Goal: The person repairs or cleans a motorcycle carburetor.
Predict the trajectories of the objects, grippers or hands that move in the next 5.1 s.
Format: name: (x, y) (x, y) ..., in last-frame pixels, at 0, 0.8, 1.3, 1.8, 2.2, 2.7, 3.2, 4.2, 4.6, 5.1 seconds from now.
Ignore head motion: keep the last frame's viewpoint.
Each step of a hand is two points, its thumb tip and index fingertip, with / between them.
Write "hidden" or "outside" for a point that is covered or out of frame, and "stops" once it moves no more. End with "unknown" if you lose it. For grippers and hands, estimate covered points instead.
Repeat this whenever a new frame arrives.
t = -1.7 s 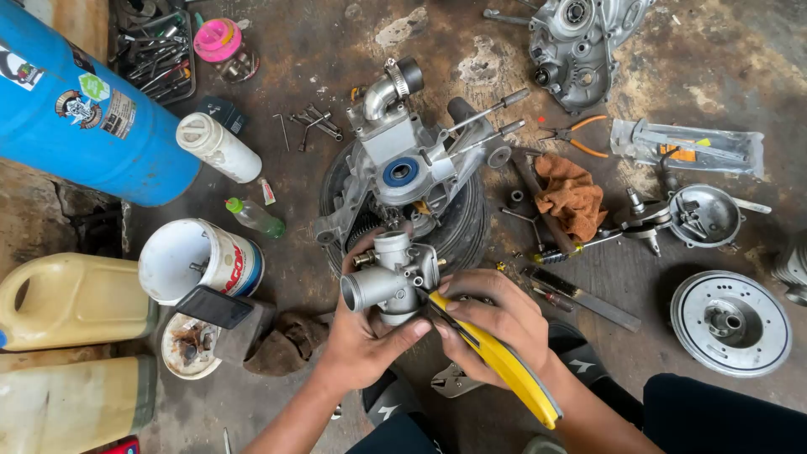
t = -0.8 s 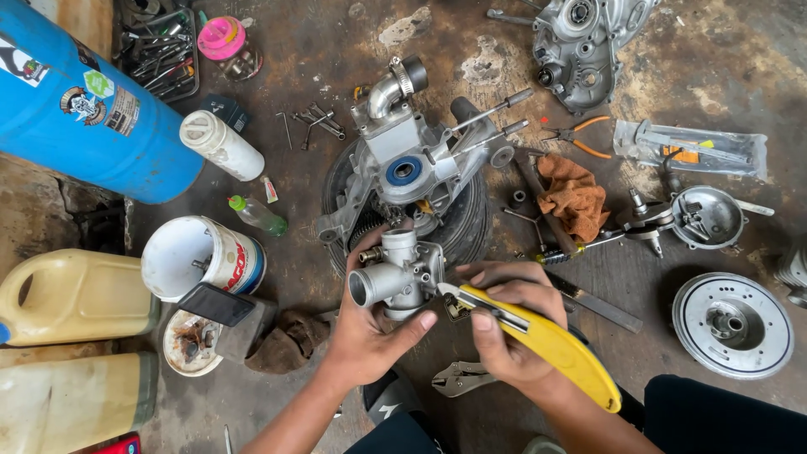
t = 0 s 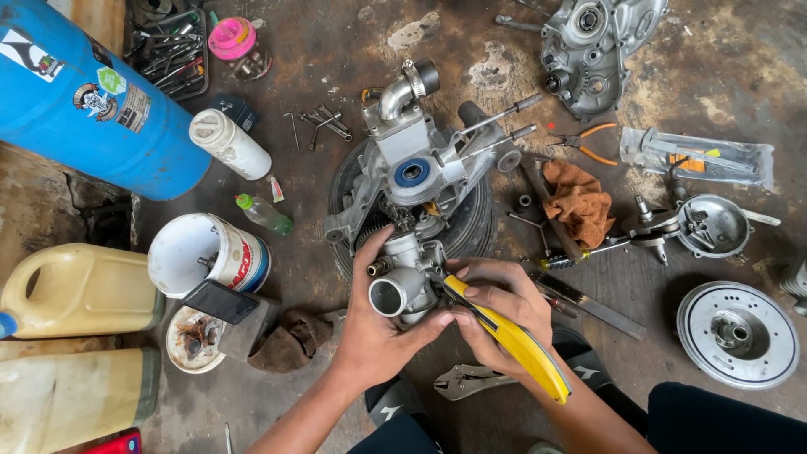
yellow and grey utility knife: (508, 335) (534, 314) (531, 284) (531, 291) (528, 295) (528, 282) (547, 263) (560, 324) (555, 301) (538, 318)
right hand: (452, 311)/(472, 288) (469, 296)/(487, 272) (472, 287)/(485, 271) (470, 289)/(489, 275) (469, 282)/(490, 271) (473, 275)/(490, 267) (511, 257)/(505, 252) (509, 314)/(519, 289) (519, 289)/(530, 266) (474, 306)/(494, 285)

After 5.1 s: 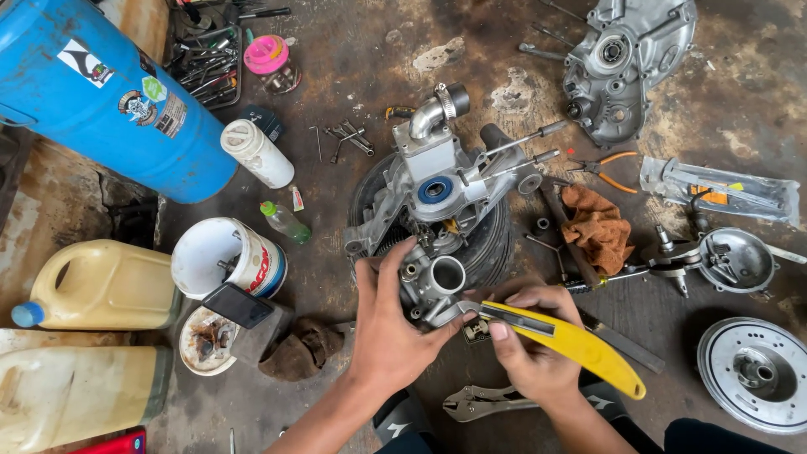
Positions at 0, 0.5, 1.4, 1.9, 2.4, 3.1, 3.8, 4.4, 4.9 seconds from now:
silver metal carburetor: (432, 286) (432, 289) (433, 290) (433, 292) (437, 294) (435, 291) (438, 288) (443, 288) (444, 299)
yellow and grey utility knife: (559, 338) (543, 348) (541, 348) (547, 350) (566, 326) (591, 337) (573, 349) (544, 364) (522, 329)
left hand: (466, 319)/(406, 239) (454, 323)/(405, 243) (458, 324)/(407, 245) (455, 326)/(407, 245) (461, 323)/(411, 243) (460, 313)/(397, 242) (452, 316)/(407, 245) (461, 325)/(425, 236) (463, 334)/(436, 247)
right hand: (493, 323)/(515, 303) (474, 326)/(501, 306) (473, 324)/(501, 303) (476, 325)/(503, 307) (502, 316)/(519, 299) (540, 320)/(551, 299) (512, 333)/(530, 311) (486, 341)/(512, 317) (473, 321)/(490, 296)

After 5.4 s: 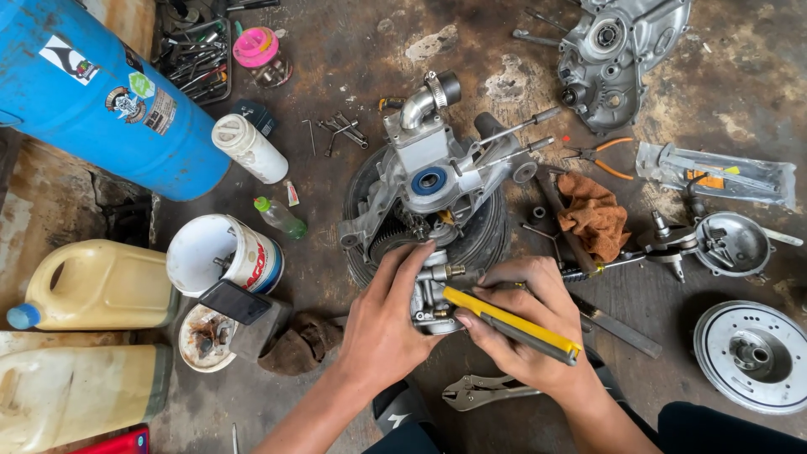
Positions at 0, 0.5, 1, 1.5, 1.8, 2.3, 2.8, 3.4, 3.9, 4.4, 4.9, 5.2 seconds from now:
silver metal carburetor: (438, 293) (440, 293) (443, 293) (443, 295) (444, 294) (445, 294) (460, 310) (443, 290) (431, 276) stops
yellow and grey utility knife: (511, 322) (515, 323) (556, 354) (522, 358) (523, 358) (521, 357) (660, 355) (523, 347) (520, 314) (510, 320) (535, 311) (522, 315)
left hand: (449, 331)/(427, 242) (446, 327)/(431, 247) (447, 316)/(430, 248) (448, 318)/(434, 257) (447, 320)/(433, 256) (448, 323)/(434, 257) (445, 325)/(441, 268) (433, 316)/(425, 260) (411, 298)/(410, 257) (422, 307)/(409, 261) stops
right hand: (460, 318)/(480, 296) (462, 319)/(482, 300) (490, 340)/(506, 323) (464, 347)/(482, 329) (466, 348)/(486, 329) (463, 346)/(483, 327) (612, 353)/(597, 327) (463, 340)/(478, 316) (468, 324)/(492, 325) (455, 318)/(469, 312) (484, 304)/(501, 317) (470, 311)/(486, 314)

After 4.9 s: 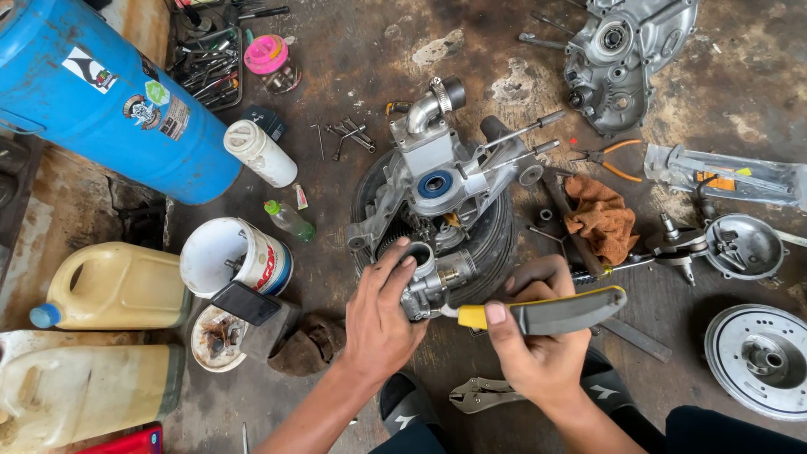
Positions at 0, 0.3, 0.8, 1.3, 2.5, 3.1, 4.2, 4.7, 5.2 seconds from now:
silver metal carburetor: (432, 279) (436, 281) (438, 283) (438, 290) (440, 293) (440, 295) (439, 294) stops
yellow and grey utility knife: (540, 315) (526, 319) (541, 323) (513, 326) (523, 318) (518, 320) (519, 318) (504, 331) (496, 337)
left hand: (431, 309)/(407, 261) (432, 310)/(412, 262) (431, 312)/(415, 257) (438, 311)/(419, 262) (437, 317)/(424, 268) (438, 320)/(421, 268) (441, 319)/(420, 267) stops
right hand: (488, 308)/(505, 321) (474, 315)/(490, 318) (487, 317)/(505, 314) (454, 323)/(474, 299) (466, 316)/(483, 299) (463, 314)/(482, 296) (468, 316)/(481, 297) (449, 323)/(468, 299) (440, 324)/(464, 303)

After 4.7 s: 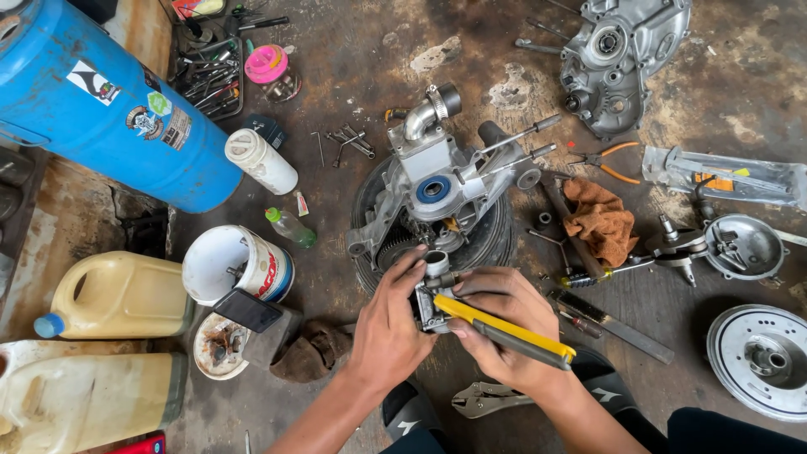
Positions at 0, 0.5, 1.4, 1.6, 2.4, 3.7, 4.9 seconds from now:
silver metal carburetor: (436, 294) (434, 291) (437, 292) (437, 292) (444, 300) (447, 304) (379, 283)
yellow and grey utility knife: (503, 330) (493, 336) (506, 323) (515, 319) (578, 282) (577, 275) (458, 303)
left hand: (435, 318)/(418, 268) (433, 312)/(415, 265) (436, 313)/(416, 267) (435, 315)/(417, 267) (456, 322)/(413, 271) (443, 330)/(421, 279) (357, 277)/(357, 255)
right hand: (448, 323)/(466, 300) (439, 325)/(463, 303) (451, 319)/(467, 297) (462, 318)/(476, 298) (558, 284)/(539, 271) (550, 279)/(535, 262) (477, 304)/(480, 289)

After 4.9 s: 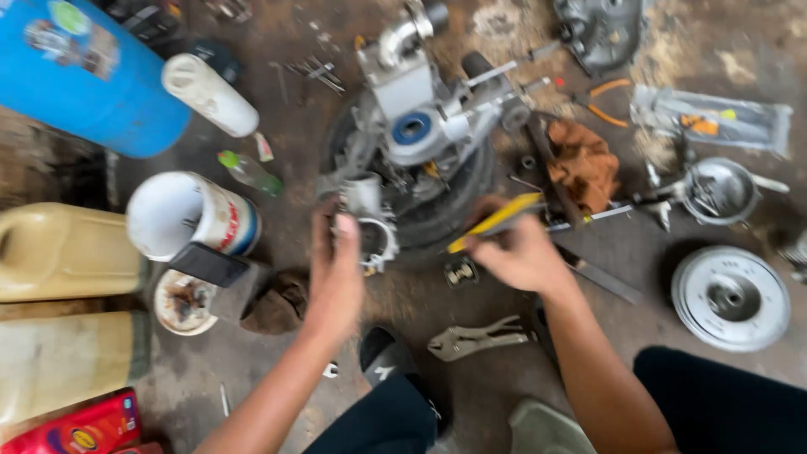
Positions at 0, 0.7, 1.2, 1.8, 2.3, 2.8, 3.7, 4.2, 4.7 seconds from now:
silver metal carburetor: (366, 226) (356, 215) (365, 216) (366, 218) (373, 222) (394, 222) (407, 225) (412, 227) (435, 255)
yellow and grey utility knife: (497, 222) (425, 274) (432, 288) stops
left hand: (342, 218)/(340, 197) (328, 206)/(345, 193) (342, 204)/(355, 198) (341, 208)/(339, 202) (351, 210)/(362, 205) (357, 212)/(363, 203) (371, 223)/(384, 196) (392, 224)/(392, 192) (449, 315)/(401, 190)
right hand: (470, 246)/(472, 231) (445, 307)/(444, 294) (441, 309)/(441, 283) (447, 308)/(440, 291) (443, 306)/(439, 291) (446, 242)/(443, 235) (447, 232)/(450, 216) (443, 239)/(444, 229) (463, 239)/(464, 226)

